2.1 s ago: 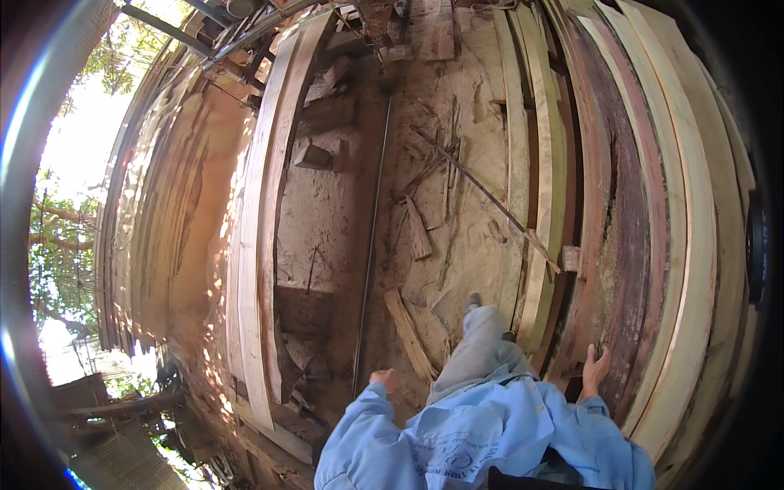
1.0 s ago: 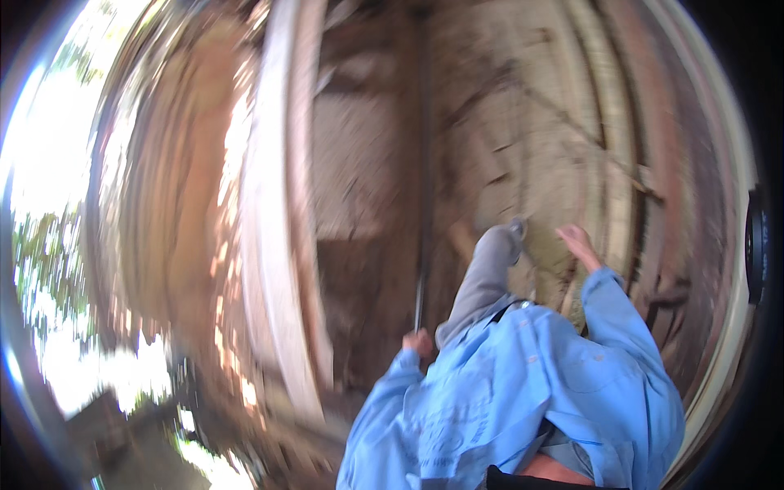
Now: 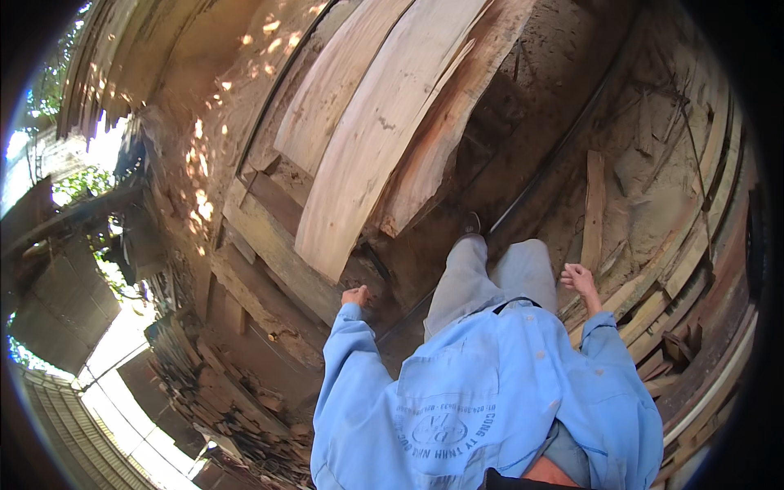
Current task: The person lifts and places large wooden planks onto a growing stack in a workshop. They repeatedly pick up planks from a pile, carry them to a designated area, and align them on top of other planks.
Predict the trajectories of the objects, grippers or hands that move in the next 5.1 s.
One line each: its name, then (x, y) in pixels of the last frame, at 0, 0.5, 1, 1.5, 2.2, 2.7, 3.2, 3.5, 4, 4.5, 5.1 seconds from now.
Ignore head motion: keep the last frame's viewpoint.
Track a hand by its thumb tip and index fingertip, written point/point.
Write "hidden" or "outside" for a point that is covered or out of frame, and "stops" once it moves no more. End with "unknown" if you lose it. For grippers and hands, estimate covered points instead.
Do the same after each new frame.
long pale tapered wooden plank: (385, 122) (385, 122) (409, 78) (405, 96) (469, 178) (475, 241) (477, 279) (494, 364) (518, 413) (549, 451) (577, 454)
left hand: (365, 284)/(365, 292) (351, 277)/(342, 277) (315, 240)/(299, 236) (315, 232)/(299, 227) (391, 293)/(378, 284) (407, 306)/(395, 299) (401, 334)/(399, 324) (423, 370)/(417, 366) (513, 369)/(515, 346) (544, 416)/(546, 399) (553, 461)/(553, 455)
right hand: (568, 263)/(566, 264) (531, 275)/(533, 277) (460, 347)/(461, 350) (432, 363)/(433, 367) (428, 337)/(429, 325) (415, 332)/(416, 321) (406, 345)/(408, 337) (437, 414)/(436, 404) (471, 457)/(472, 449) (505, 488)/(508, 481) outside

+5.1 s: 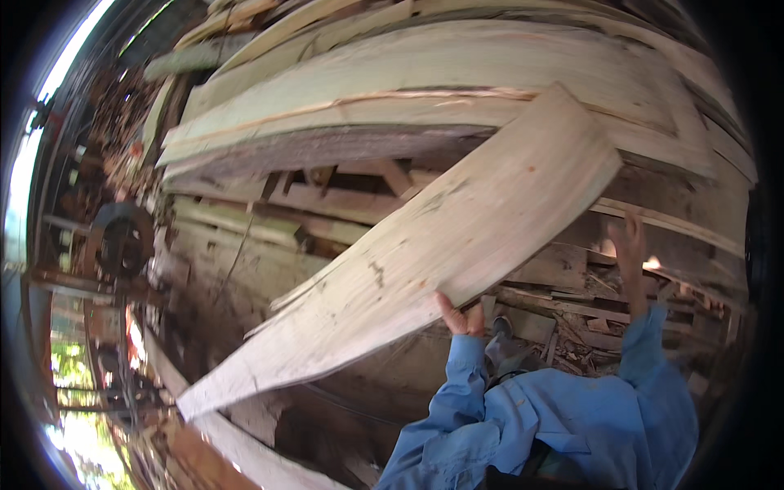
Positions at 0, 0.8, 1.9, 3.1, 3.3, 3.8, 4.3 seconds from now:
long pale tapered wooden plank: (398, 263) (347, 306) (250, 376) (254, 353) (235, 343) (225, 289) (205, 230)
left hand: (435, 292)/(445, 277) (393, 382)/(403, 372) (217, 391)/(214, 388) (204, 362)/(208, 359) (200, 344)/(201, 340) (195, 288)/(196, 285) (188, 222)/(184, 223)
right hand: (609, 227)/(622, 210) (547, 242)/(536, 237) (323, 376)/(325, 366) (255, 369)/(265, 361) (255, 351)/(267, 343) (261, 283)/(276, 280) (266, 220)/(281, 219)

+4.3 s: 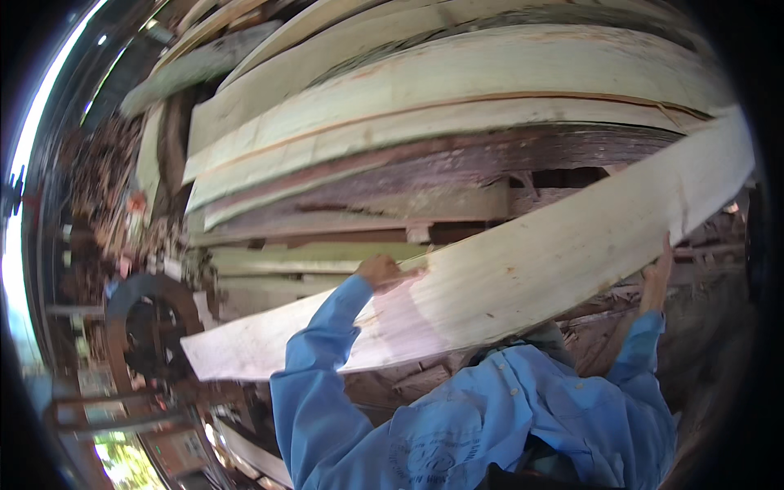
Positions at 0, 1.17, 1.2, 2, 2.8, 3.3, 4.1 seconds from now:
long pale tapered wooden plank: (496, 282) (393, 100) (392, 100) (394, 96) (444, 76) (451, 80) (400, 105)
left hand: (414, 279)/(385, 285) (342, 77)/(326, 97) (342, 75)/(325, 95) (366, 90)/(344, 82) (361, 89)/(352, 80) (353, 94)/(347, 93) (364, 94)/(354, 93)
right hand: (665, 232)/(655, 227) (587, 85)/(591, 100) (582, 83)/(589, 94) (508, 59)/(518, 47) (483, 57)/(499, 46) (476, 54)/(491, 43) (496, 58)/(505, 60)

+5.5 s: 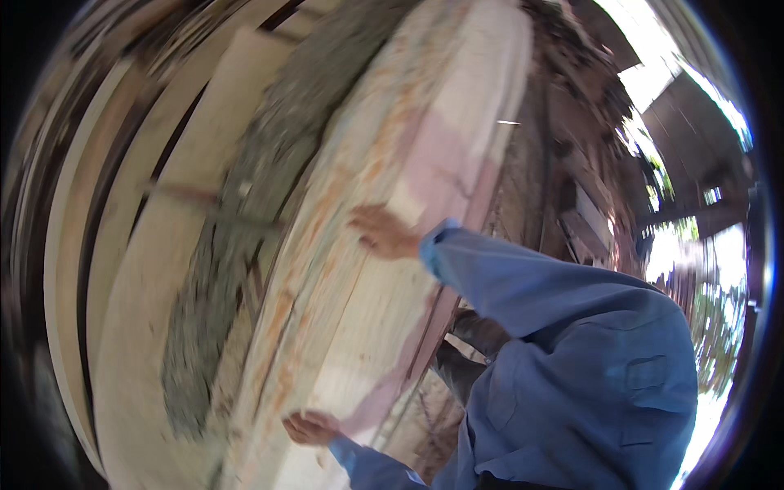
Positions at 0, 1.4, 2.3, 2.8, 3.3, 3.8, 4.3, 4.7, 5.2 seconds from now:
long pale tapered wooden plank: (380, 312) (391, 203) (409, 205) (404, 209) (417, 208) (400, 220) (394, 219) (434, 249) (447, 289)
left hand: (305, 415)/(292, 415) (361, 282)/(323, 280) (407, 293)/(387, 277) (405, 293)/(387, 277) (397, 314)/(372, 315) (365, 383)/(369, 376) (357, 386)/(356, 372) (384, 412)/(394, 391) (413, 403)/(410, 381)
right hand: (364, 240)/(354, 223) (520, 324)/(522, 322) (527, 325)/(525, 329) (510, 291)/(504, 294) (470, 171)/(462, 181) (459, 167)/(455, 176) (463, 162)/(455, 169) (499, 190)/(491, 197) (504, 208)/(503, 215)

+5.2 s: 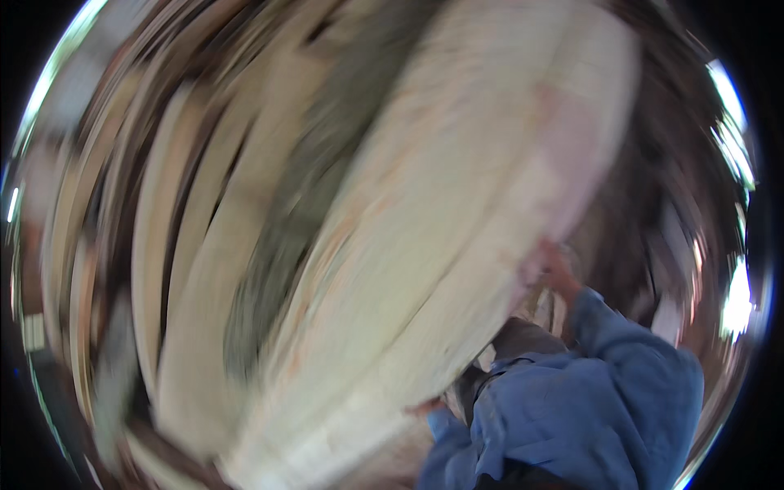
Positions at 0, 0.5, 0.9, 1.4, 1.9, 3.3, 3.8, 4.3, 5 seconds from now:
long pale tapered wooden plank: (459, 312) (423, 360) (420, 359) (422, 362) (445, 345) (454, 312) (455, 301) (452, 304) (437, 295)
wide pale plank with orange-streaked edge: (398, 251) (398, 251) (398, 251) (398, 251) (398, 251) (398, 251) (398, 248) (386, 246) (372, 244)
left hand: (402, 401)/(412, 382) (406, 410)/(410, 393) (406, 416)/(409, 401) (409, 415)/(415, 401) (388, 424)/(394, 404) (376, 422)/(390, 412) (372, 419)/(385, 403) (371, 420)/(382, 408) (363, 408)/(376, 392)
right hand: (538, 241)/(542, 246) (555, 207)/(549, 214) (563, 197)/(553, 202) (563, 201)/(553, 207) (540, 248)/(534, 251) (533, 255)/(535, 274) (527, 248)/(532, 269) (527, 253)/(526, 269) (509, 233)/(509, 250)

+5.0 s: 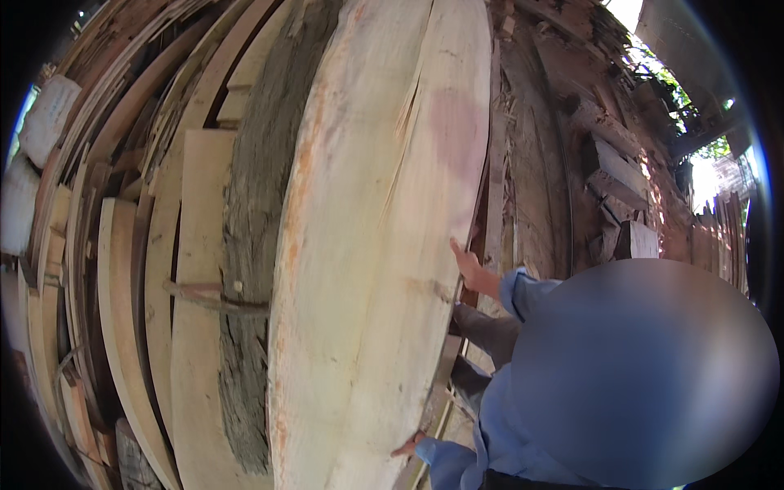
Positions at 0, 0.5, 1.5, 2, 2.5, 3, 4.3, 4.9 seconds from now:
long pale tapered wooden plank: (407, 325) (395, 375) (391, 384) (379, 414) (368, 411) (379, 411) (409, 390) (396, 402)
wide pale plank with orange-streaked edge: (328, 300) (321, 345) (321, 345) (333, 364) (350, 361) (336, 358) (325, 352) (325, 352)
left hand: (386, 456)/(392, 436) (408, 437)/(423, 422) (395, 456)/(401, 445) (344, 439)/(328, 451) (346, 429)/(327, 438) (343, 429)/(326, 437) (407, 472)/(408, 462) (400, 463)/(401, 455)
right hand: (451, 238)/(459, 253) (456, 249)/(451, 228) (452, 219)/(462, 216) (371, 296)/(354, 278) (352, 323)/(327, 311) (348, 322)/(325, 311) (477, 230)/(474, 230) (471, 254)/(458, 229)

